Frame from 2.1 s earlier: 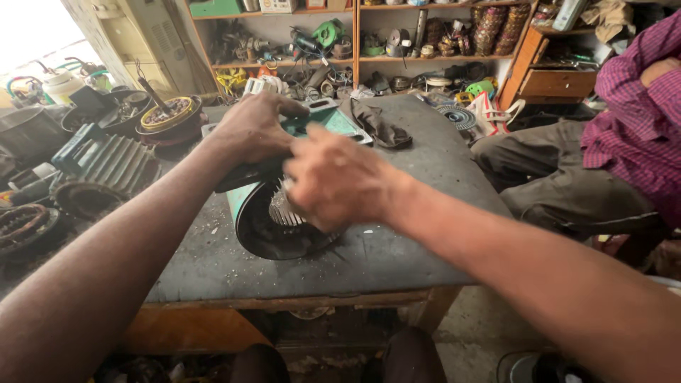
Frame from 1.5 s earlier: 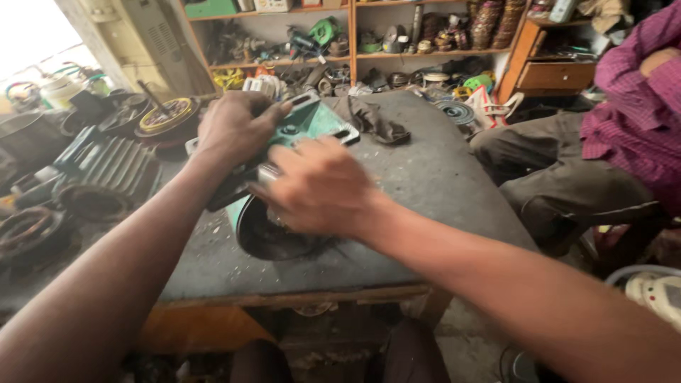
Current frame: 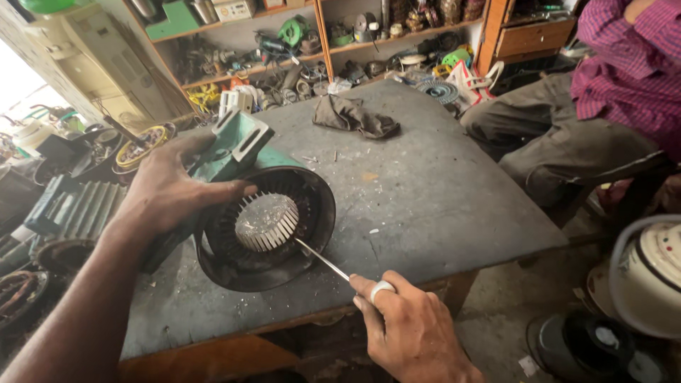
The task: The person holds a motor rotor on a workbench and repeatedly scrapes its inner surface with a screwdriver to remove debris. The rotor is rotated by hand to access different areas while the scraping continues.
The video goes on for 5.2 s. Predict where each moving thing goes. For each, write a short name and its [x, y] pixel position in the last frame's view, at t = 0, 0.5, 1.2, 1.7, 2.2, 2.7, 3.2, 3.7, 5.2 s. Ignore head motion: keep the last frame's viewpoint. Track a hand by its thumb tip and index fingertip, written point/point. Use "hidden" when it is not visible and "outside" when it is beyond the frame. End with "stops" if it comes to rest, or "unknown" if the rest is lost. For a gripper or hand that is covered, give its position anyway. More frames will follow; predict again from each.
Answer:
teal motor housing with slotted core: [257, 211] [255, 208] [256, 204] [255, 201] [261, 193] [271, 206] [264, 205] [250, 198] [265, 192]
green-handled screwdriver: [347, 279] [344, 267] [365, 270] [352, 263] [360, 255] [323, 258] [325, 260] [345, 264] [289, 227]
left hand: [249, 195]/[218, 134] [250, 193]/[215, 138] [244, 179]/[221, 146] [247, 170]/[216, 141] [264, 161]/[229, 145] [276, 188]/[238, 132] [253, 186]/[229, 132] [234, 168]/[211, 136] [275, 137]/[229, 135]
right hand: [362, 304]/[355, 277] [367, 296]/[349, 267] [373, 285]/[364, 265] [364, 277]/[358, 260] [366, 262]/[362, 251] [329, 255]/[324, 254] [337, 295]/[330, 257] [355, 287]/[349, 262] [306, 185]/[280, 179]

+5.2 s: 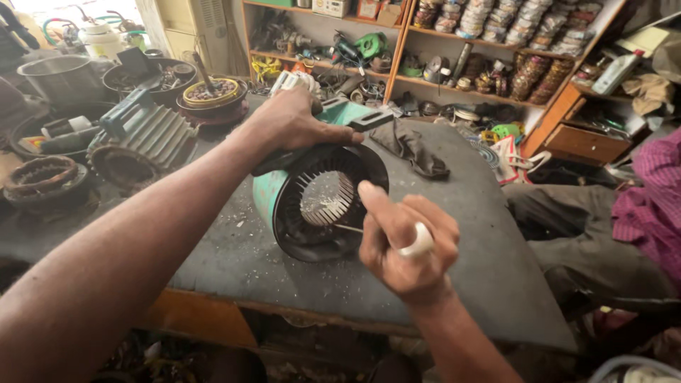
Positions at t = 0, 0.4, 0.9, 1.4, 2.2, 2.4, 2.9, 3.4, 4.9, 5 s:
teal motor housing with slotted core: [319, 185] [323, 186] [322, 192] [317, 192] [331, 201] [336, 202] [324, 198] [326, 205] [332, 199] [331, 200]
green-handled screwdriver: [360, 231] [371, 238] [337, 210] [406, 263] [373, 306] [379, 304] [367, 296] [356, 290] [357, 303] [365, 295]
left hand: [354, 142]/[308, 121] [355, 136]/[307, 127] [352, 146]/[329, 129] [344, 152]/[309, 115] [370, 167]/[325, 131] [383, 172]/[336, 136] [358, 163]/[322, 124] [348, 175]/[313, 124] [360, 166]/[328, 130] [362, 170]/[330, 130]
right hand: [385, 200]/[376, 187] [407, 198]/[407, 213] [338, 157]/[331, 144] [426, 258]/[432, 240] [388, 326]/[393, 309] [385, 320]/[391, 302] [360, 215]/[357, 192] [363, 303]/[362, 294] [358, 321]/[361, 312] [366, 308]/[372, 301]

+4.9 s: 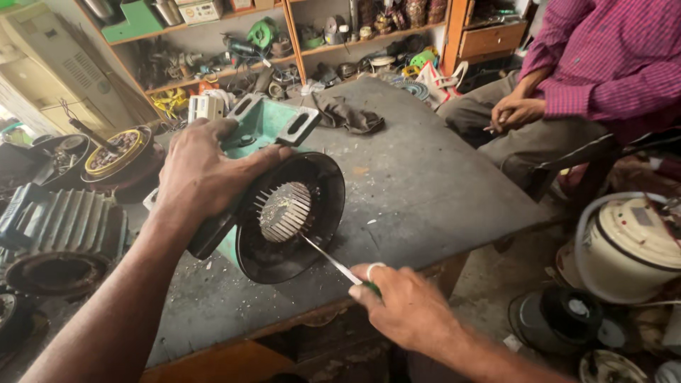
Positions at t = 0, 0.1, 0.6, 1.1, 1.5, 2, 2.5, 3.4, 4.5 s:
teal motor housing with slotted core: [277, 197] [276, 198] [273, 197] [254, 197] [267, 204] [254, 200] [254, 209] [244, 194] [260, 201]
green-handled screwdriver: [351, 277] [354, 266] [331, 285] [340, 271] [336, 280] [376, 281] [338, 275] [302, 242] [351, 274]
left hand: [284, 153]/[240, 133] [288, 156]/[242, 133] [274, 152]/[236, 123] [232, 148]/[196, 131] [271, 169]/[226, 131] [230, 163]/[196, 133] [224, 196]/[186, 145] [219, 138]/[203, 136] [272, 171]/[216, 132]
right hand: [359, 292]/[359, 283] [359, 278]/[362, 268] [333, 308]/[342, 295] [347, 268]/[343, 294] [344, 267]/[342, 289] [388, 298]/[384, 272] [356, 300]/[345, 280] [315, 253]/[317, 239] [384, 291]/[376, 283]

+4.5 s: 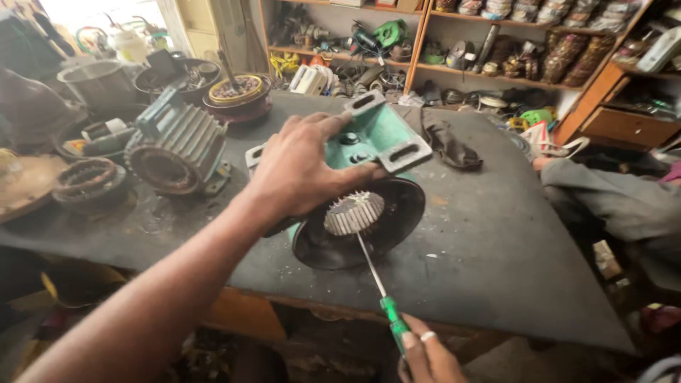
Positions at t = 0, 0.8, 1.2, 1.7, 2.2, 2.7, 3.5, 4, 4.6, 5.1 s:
teal motor housing with slotted core: [349, 191] [354, 194] [354, 192] [355, 193] [355, 193] [355, 196] [332, 193] [349, 196] [311, 179] [312, 181]
green-handled screwdriver: [383, 295] [393, 317] [391, 310] [394, 309] [397, 307] [372, 298] [387, 279] [387, 275] [382, 264] [334, 250]
left hand: [376, 171]/[340, 113] [374, 168]/[339, 114] [370, 169]/[337, 117] [369, 170]/[335, 115] [371, 170]/[334, 116] [415, 176]/[404, 103] [346, 127]/[337, 93] [378, 149]/[379, 97] [314, 103]/[309, 84] [316, 107]/[306, 88]
right hand: [409, 329]/[403, 316] [421, 365]/[423, 333] [414, 360]/[416, 321] [417, 360]/[422, 327] [420, 357]/[421, 321] [381, 311]/[369, 331] [388, 279]/[388, 310] [381, 276]/[382, 302] [389, 285]/[397, 264] [327, 279]/[337, 261]

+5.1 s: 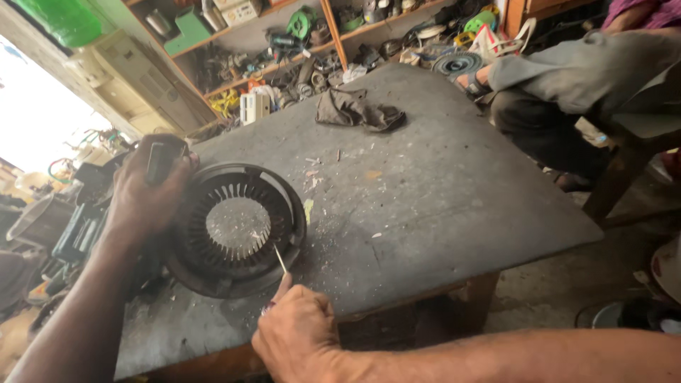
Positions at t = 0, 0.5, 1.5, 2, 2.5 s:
green-handled screwdriver: [285, 272] [305, 262] [462, 188] [455, 205] [352, 257]
left hand: [189, 159]/[176, 144] [172, 163]/[152, 139] [177, 165]/[162, 145] [187, 166]/[170, 143] [187, 168]/[170, 144]
right hand: [288, 304]/[293, 281] [322, 293]/[313, 269] [457, 212]/[460, 184] [467, 222]/[472, 201] [378, 274]/[364, 258]

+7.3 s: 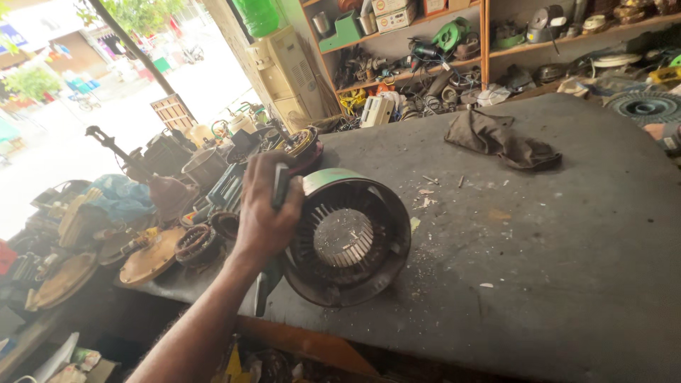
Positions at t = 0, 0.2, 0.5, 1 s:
teal motor housing with slotted core: [338, 236] [347, 239] [358, 239] [351, 239]
left hand: [296, 180]/[288, 159] [320, 187]/[312, 161] [353, 193]/[353, 162] [366, 186]/[358, 159]

